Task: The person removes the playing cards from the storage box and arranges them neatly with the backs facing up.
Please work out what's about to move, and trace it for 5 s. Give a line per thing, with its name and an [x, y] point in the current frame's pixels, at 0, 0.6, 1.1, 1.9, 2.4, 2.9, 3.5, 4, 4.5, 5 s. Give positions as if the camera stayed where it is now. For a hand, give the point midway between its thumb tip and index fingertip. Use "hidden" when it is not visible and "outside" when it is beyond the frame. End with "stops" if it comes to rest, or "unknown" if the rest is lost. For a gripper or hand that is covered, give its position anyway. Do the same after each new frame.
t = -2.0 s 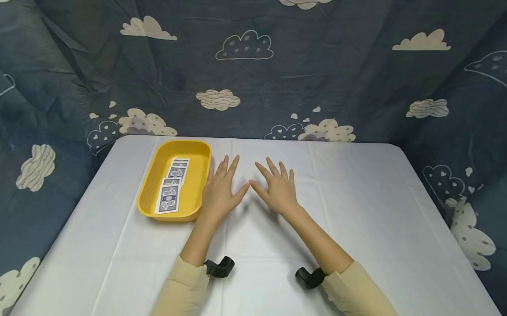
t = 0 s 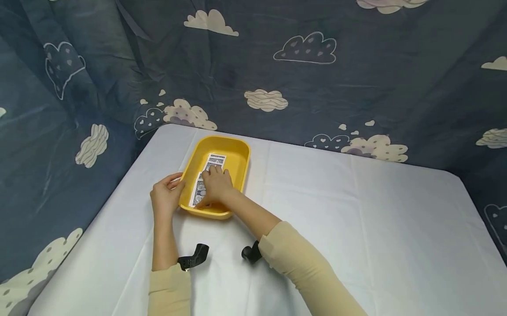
blue-backed playing card: [200, 193] [211, 177] [280, 185] [284, 196] stops
blue-backed playing card: [222, 193] [222, 193] [222, 193] [222, 193] [222, 193] [222, 193] [205, 191] [216, 176] [284, 170] [316, 191]
right hand: [209, 191] [218, 178] [283, 185] [287, 195] [270, 178] [215, 180] [209, 190] [217, 179] [284, 172] [316, 191]

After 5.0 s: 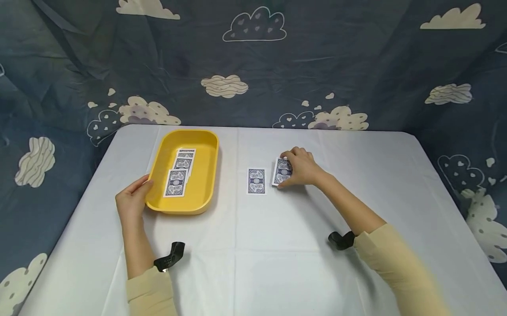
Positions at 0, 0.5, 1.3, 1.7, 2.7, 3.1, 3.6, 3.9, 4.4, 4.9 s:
blue-backed playing card: [176, 183] [176, 183] [176, 183] [176, 183] [176, 183] [176, 183] [170, 184] [169, 183] [188, 160] [267, 152]
right hand: [286, 172] [288, 181] [286, 179] [255, 162] [179, 176] [177, 182] [180, 185] [178, 183] [198, 161] [273, 153]

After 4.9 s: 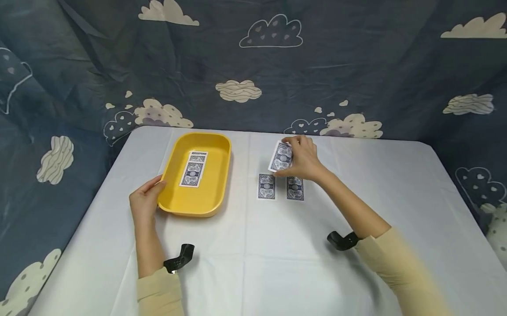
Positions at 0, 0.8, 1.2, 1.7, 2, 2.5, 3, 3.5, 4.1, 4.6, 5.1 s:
blue-backed playing card: [281, 157] [322, 187] stops
blue-backed playing card: [192, 174] [192, 174] [192, 174] [192, 174] [192, 174] [192, 174] [192, 174] [192, 174] [188, 173] [188, 168] [244, 156]
right hand: [285, 159] [324, 188] [324, 189] [315, 174] [295, 161] [236, 157] [198, 171] [197, 174] [199, 175] [198, 169] [252, 157]

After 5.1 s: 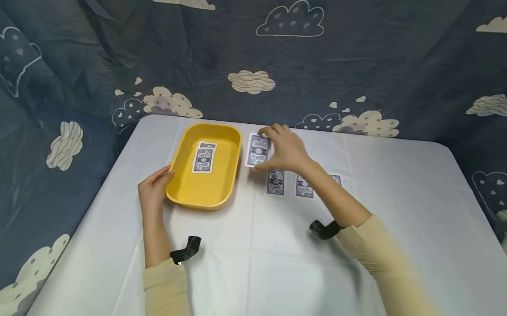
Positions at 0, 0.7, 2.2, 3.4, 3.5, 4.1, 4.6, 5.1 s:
blue-backed playing card: [258, 151] [363, 184] [361, 190] stops
blue-backed playing card: [204, 160] [204, 160] [204, 160] [204, 160] [195, 159] [196, 157] [228, 151] [316, 156]
right hand: [264, 152] [366, 183] [265, 152] [203, 160] [205, 161] [208, 157] [237, 150] [322, 155]

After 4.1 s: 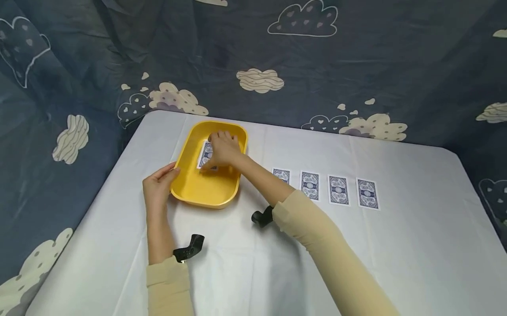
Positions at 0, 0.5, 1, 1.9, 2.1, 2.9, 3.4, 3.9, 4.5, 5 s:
blue-backed playing card: [207, 155] [238, 149] [324, 157] [395, 196] stops
right hand: [214, 155] [244, 149] [329, 157] [392, 197] [392, 196] [328, 143] [253, 134] [204, 147] [215, 154] [214, 152]

